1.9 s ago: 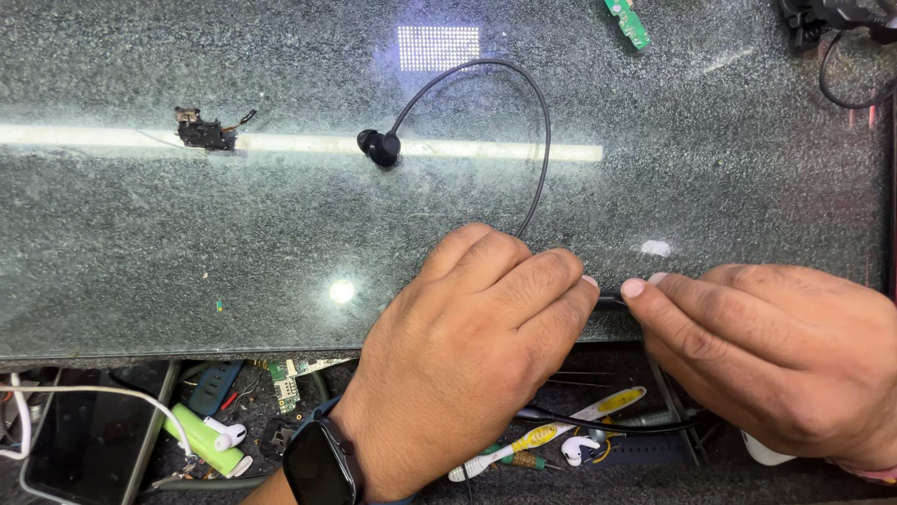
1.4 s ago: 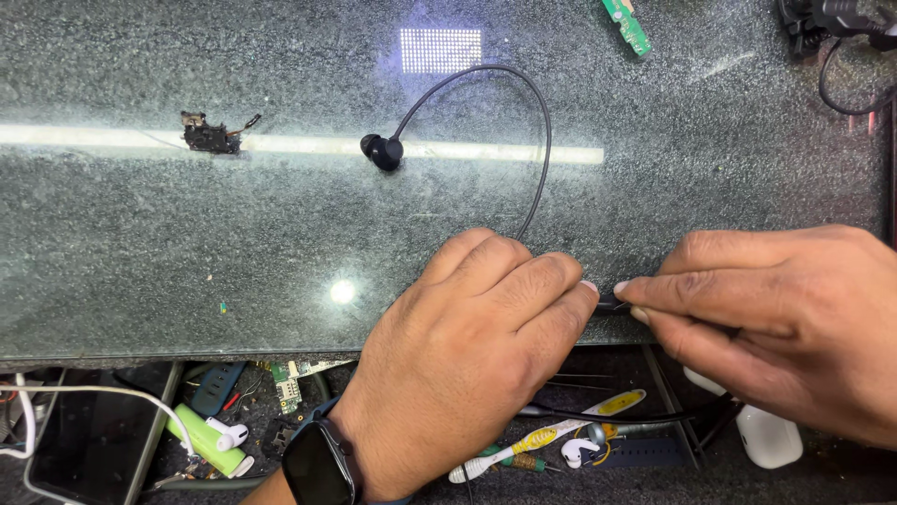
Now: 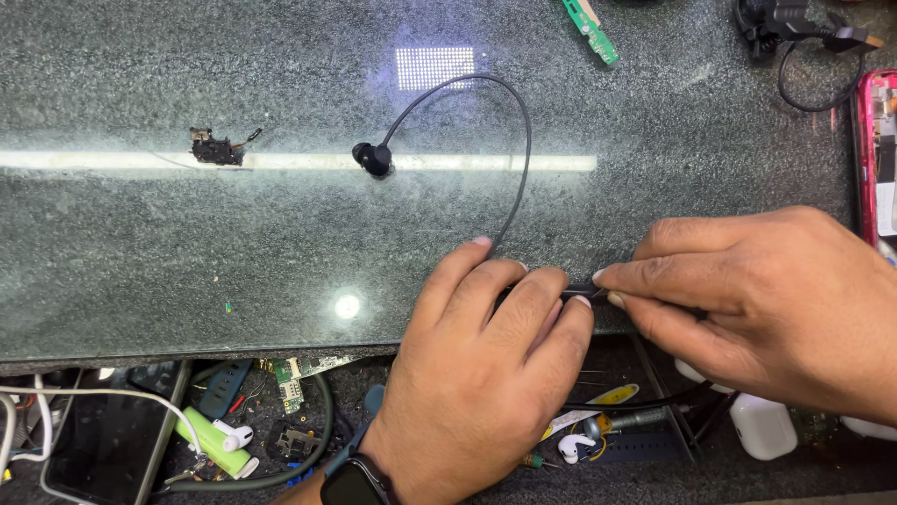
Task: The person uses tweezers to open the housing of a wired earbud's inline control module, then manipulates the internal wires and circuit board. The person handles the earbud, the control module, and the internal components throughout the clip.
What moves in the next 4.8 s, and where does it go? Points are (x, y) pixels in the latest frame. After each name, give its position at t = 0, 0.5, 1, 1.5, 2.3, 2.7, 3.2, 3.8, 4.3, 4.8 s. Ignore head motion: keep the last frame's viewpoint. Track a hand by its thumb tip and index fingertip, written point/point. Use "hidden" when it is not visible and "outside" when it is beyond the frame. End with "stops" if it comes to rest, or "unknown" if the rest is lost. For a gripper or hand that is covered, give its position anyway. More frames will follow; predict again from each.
blue-handled pry tool: hidden hidden (871, 345) (892, 299) hidden hidden hidden (875, 300) (878, 291) outside
left hand: (575, 344)/(588, 295) (575, 343)/(582, 293) (572, 336)/(586, 288) (565, 352)/(577, 302) (559, 325)/(566, 302) (565, 338)/(574, 302) (568, 340)/(578, 289) (563, 333)/(566, 301) (553, 327)/(556, 306) (552, 330)/(560, 308)
right hand: (628, 312)/(605, 280) (629, 310)/(609, 275) (611, 324)/(600, 270) (617, 324)/(595, 283) (615, 310)/(589, 270) (618, 310)/(594, 266) (611, 306)/(587, 260) (623, 297)/(590, 260) (618, 295)/(590, 268) (616, 309)/(579, 270)

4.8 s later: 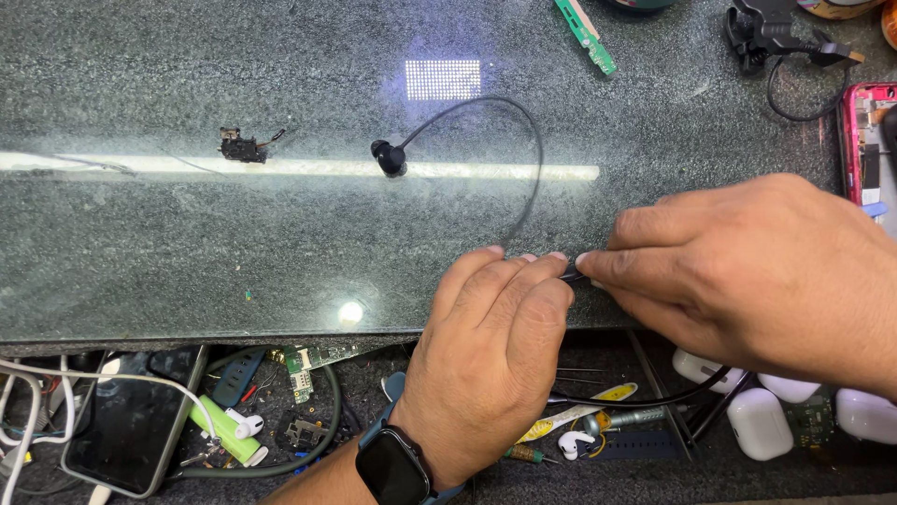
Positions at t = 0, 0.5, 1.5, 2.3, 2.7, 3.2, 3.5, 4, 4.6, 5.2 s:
black neckband earphones: (570, 274) (571, 270) (576, 275) (589, 269) (590, 275) (584, 270) (581, 265) (574, 262) (556, 265) (548, 267)
steel tweezers: (656, 390) (656, 390) (656, 390) (656, 390) (728, 403) (838, 307) (779, 266) (739, 298) (720, 344) (645, 339)
blue-handled pry tool: (873, 209) (876, 187) (882, 230) hidden hidden (777, 471) stops
left hand: (556, 316)/(563, 293) (564, 332)/(571, 287) (571, 337)/(576, 279) (570, 321)/(581, 270) (569, 323)/(582, 276) (573, 328)/(583, 273) (571, 322)/(576, 268) (573, 319)/(575, 267) (546, 318)/(551, 266) (517, 314)/(535, 268)
right hand: (617, 300)/(582, 264) (606, 292)/(588, 261) (610, 300)/(592, 260) (699, 441)/(713, 434) (761, 465)/(758, 449) (760, 338)/(802, 295) (651, 282)/(699, 248) (610, 299)/(659, 271) (596, 308)/(648, 291) (578, 307)/(634, 283)

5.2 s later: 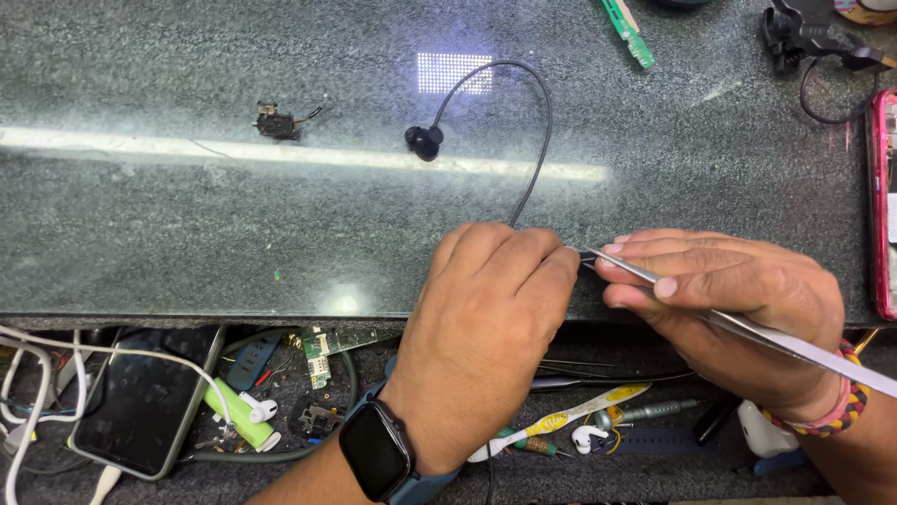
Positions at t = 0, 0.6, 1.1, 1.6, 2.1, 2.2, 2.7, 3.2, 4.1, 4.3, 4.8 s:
black neckband earphones: (584, 257) (552, 262) (554, 263) (551, 264) (549, 265) (550, 266) (558, 263) (565, 266) (557, 267) (563, 266) (570, 266)
steel tweezers: (743, 325) (712, 301) (716, 270) (668, 376) (700, 342) (704, 327) (712, 343) (726, 360) (701, 405) (727, 397) (755, 319)
left hand: (551, 303)/(572, 257) (529, 278)/(545, 220) (527, 280)/(547, 221) (532, 279)/(545, 233) (534, 278)/(542, 241) (533, 278)/(540, 247) (555, 316)/(547, 296) (567, 332)/(565, 276) (539, 323)/(538, 275) (542, 322)/(550, 273) (528, 299)/(546, 256)
right hand: (610, 298)/(675, 275) (612, 288)/(664, 260) (630, 275)/(677, 247) (598, 311)/(625, 303) (596, 302)/(636, 283) (598, 295)/(644, 274) (596, 303)/(646, 285) (587, 312)/(632, 290) (583, 323)/(621, 316) (591, 318)/(631, 308) (629, 290)/(684, 268)

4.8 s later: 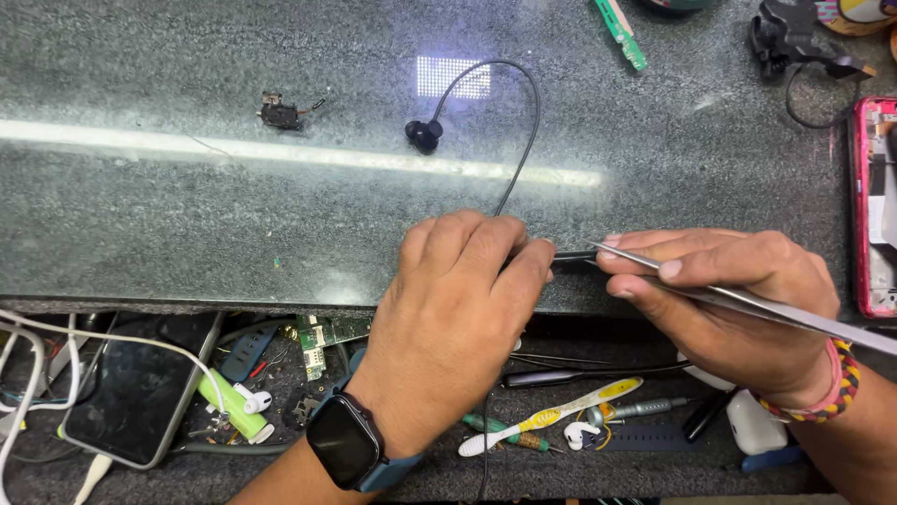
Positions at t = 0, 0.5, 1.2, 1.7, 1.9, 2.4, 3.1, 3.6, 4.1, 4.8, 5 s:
black neckband earphones: (568, 258) (563, 256) (558, 260) (550, 265) (548, 266) (548, 265) (541, 259) (532, 260) (531, 270) (526, 259) (524, 256)
steel tweezers: (743, 302) (719, 291) (694, 305) (694, 286) (690, 291) (690, 283) (668, 290) (664, 291) (652, 356) (654, 339) (654, 341)
left hand: (527, 289)/(545, 248) (529, 289)/(542, 244) (510, 286)/(540, 216) (493, 299)/(530, 216) (499, 285)/(530, 213) (495, 292)/(531, 215) (505, 284)/(534, 216) (521, 278)/(507, 253) (520, 283)/(508, 266) (529, 316)/(526, 265) (533, 305)/(525, 260)
right hand: (623, 282)/(676, 260) (611, 281)/(663, 255) (605, 291)/(642, 261) (615, 283)/(657, 258) (610, 283)/(656, 260) (617, 281)/(662, 254) (585, 285)/(631, 260) (586, 285)/(631, 257) (560, 299)/(587, 284) (551, 292)/(610, 280) (551, 294)/(609, 282)

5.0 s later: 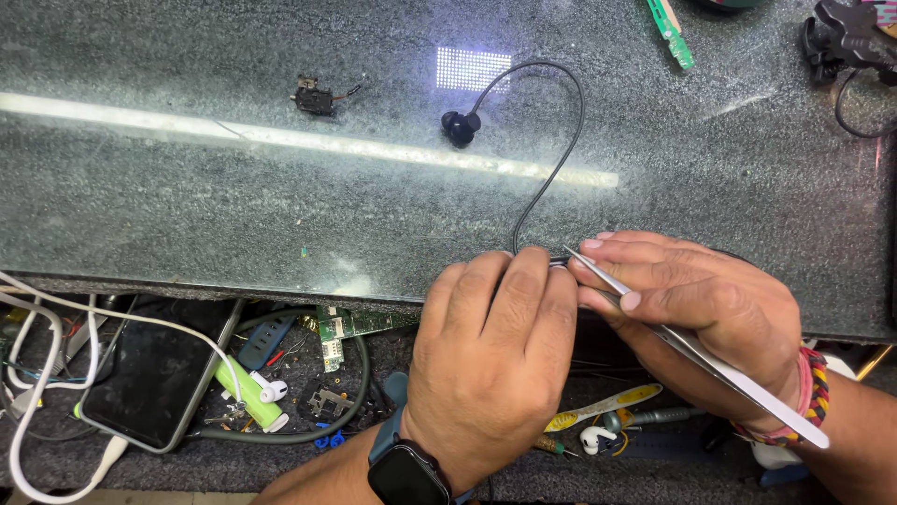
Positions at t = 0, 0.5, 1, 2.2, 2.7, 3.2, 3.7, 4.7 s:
black neckband earphones: (556, 260) (561, 257) (569, 255) (605, 270) (607, 269) (608, 270) (604, 270) (587, 260)
steel tweezers: (697, 352) (700, 343) (696, 346) (801, 119) stops
steel tweezers: (574, 366) (574, 366) (574, 366) (574, 366) (574, 366) (550, 360) (778, 417) (718, 322)
left hand: (565, 310)/(558, 264) (559, 311)/(564, 258) (563, 308)/(567, 253) (555, 310)/(572, 258) stops
right hand: (581, 299)/(646, 290) (585, 291)/(650, 286) (586, 291)/(651, 290) (713, 472)/(702, 441) (699, 496)/(676, 448) (602, 389)/(591, 370) (707, 422)/(732, 389) (656, 306)/(666, 285)

